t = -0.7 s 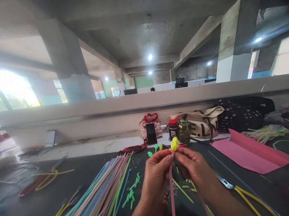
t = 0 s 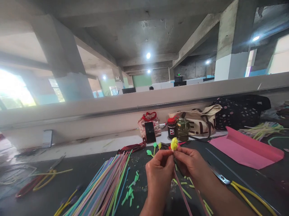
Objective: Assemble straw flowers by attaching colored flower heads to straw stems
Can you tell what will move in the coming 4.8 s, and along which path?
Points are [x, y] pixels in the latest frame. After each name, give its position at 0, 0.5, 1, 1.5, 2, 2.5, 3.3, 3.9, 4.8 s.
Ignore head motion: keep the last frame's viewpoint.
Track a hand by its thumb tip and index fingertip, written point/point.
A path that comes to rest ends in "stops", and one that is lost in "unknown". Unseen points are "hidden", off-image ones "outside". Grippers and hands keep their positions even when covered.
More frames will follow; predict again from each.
yellow flower with pink straw stem: [174, 154] [174, 156] [172, 155] [171, 160] [170, 160] [171, 160] [170, 160] [170, 161] [176, 168]
left hand: [173, 157]/[173, 155] [172, 159]/[173, 155] [169, 153]/[170, 154] [170, 157]/[167, 159] [167, 155]/[166, 156] [171, 160]/[171, 163] [172, 159]/[171, 165] [170, 159]/[170, 165] [175, 166]/[177, 176]
right hand: [172, 151]/[177, 158] [172, 153]/[172, 158] [172, 152]/[173, 159] [170, 161]/[172, 168] [169, 160]/[171, 167] [173, 162]/[172, 167] [170, 153]/[174, 162] [171, 159]/[172, 161] [182, 171]/[179, 173]

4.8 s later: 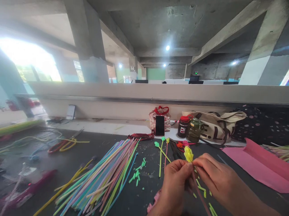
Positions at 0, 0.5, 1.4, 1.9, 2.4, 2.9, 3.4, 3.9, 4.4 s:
yellow flower with pink straw stem: [191, 165] [192, 170] [189, 164] [189, 167] [190, 174] [190, 175] [193, 174] [194, 176] [195, 181]
left hand: [192, 163]/[191, 173] [194, 170]/[190, 173] [190, 165]/[190, 170] [192, 167]/[189, 171] [191, 175]/[188, 177] [191, 173]/[189, 178] [193, 173]/[192, 177] [196, 176]/[190, 180] [196, 179]/[190, 178]
right hand: [198, 169]/[193, 171] [194, 171]/[196, 179] [194, 166]/[197, 173] [194, 167]/[196, 175] [193, 173]/[198, 186] [195, 177]/[199, 185] [197, 171]/[197, 176] [203, 186]/[196, 182] [198, 179]/[205, 188]

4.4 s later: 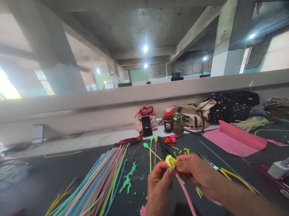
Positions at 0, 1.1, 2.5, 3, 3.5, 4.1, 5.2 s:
yellow flower with pink straw stem: [174, 170] [167, 158] [178, 174] [175, 182] [175, 181] [178, 176] [171, 169]
left hand: [174, 169]/[171, 169] [169, 159]/[168, 162] unknown
right hand: [176, 168]/[182, 174] [173, 161]/[175, 169] [180, 180]/[179, 189] [179, 188]/[185, 198] [181, 186]/[188, 198] [180, 183]/[183, 185] [171, 170]/[173, 176]

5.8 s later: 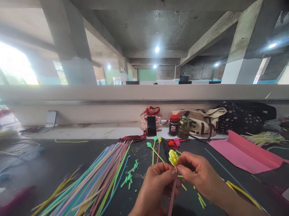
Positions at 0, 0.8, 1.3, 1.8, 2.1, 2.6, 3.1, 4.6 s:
yellow flower with pink straw stem: [175, 168] [179, 164] [176, 163] [175, 161] [175, 163] [176, 177] [176, 185] [169, 171]
left hand: [176, 170]/[176, 176] [176, 164]/[179, 169] [176, 163]/[176, 167] [176, 166]/[176, 169] [176, 167]/[174, 172] [179, 177]/[176, 172] [186, 193]/[179, 183] [171, 174]/[168, 173]
right hand: [179, 168]/[179, 173] [178, 162]/[178, 169] [176, 159]/[176, 166] [177, 160]/[176, 165] [178, 162]/[178, 166] [178, 179]/[182, 184] [176, 187]/[181, 193] [175, 184]/[171, 182]

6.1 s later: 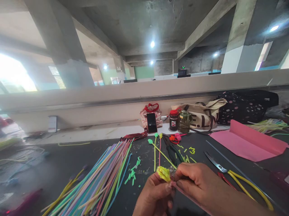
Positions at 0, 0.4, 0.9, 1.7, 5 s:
yellow flower with pink straw stem: [170, 181] [168, 184] [170, 181] [172, 184] [179, 199]
right hand: [178, 182]/[181, 191] [179, 184]/[181, 195] [178, 183]/[182, 191] [180, 188]/[181, 196] [189, 212]/[187, 206]

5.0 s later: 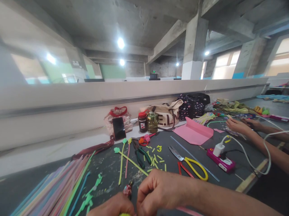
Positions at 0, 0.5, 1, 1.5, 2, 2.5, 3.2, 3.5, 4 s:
yellow flower with pink straw stem: [131, 214] [137, 212] [136, 213] [134, 182] [138, 186] [134, 197] [137, 191] [136, 199] [126, 182]
right hand: outside [146, 212]/[148, 212] [142, 211]/[144, 211] [139, 195]/[136, 205] [144, 188]/[141, 192] [136, 196]/[142, 201] [140, 184]/[140, 189] [141, 200]/[148, 204] [124, 198]/[135, 208]

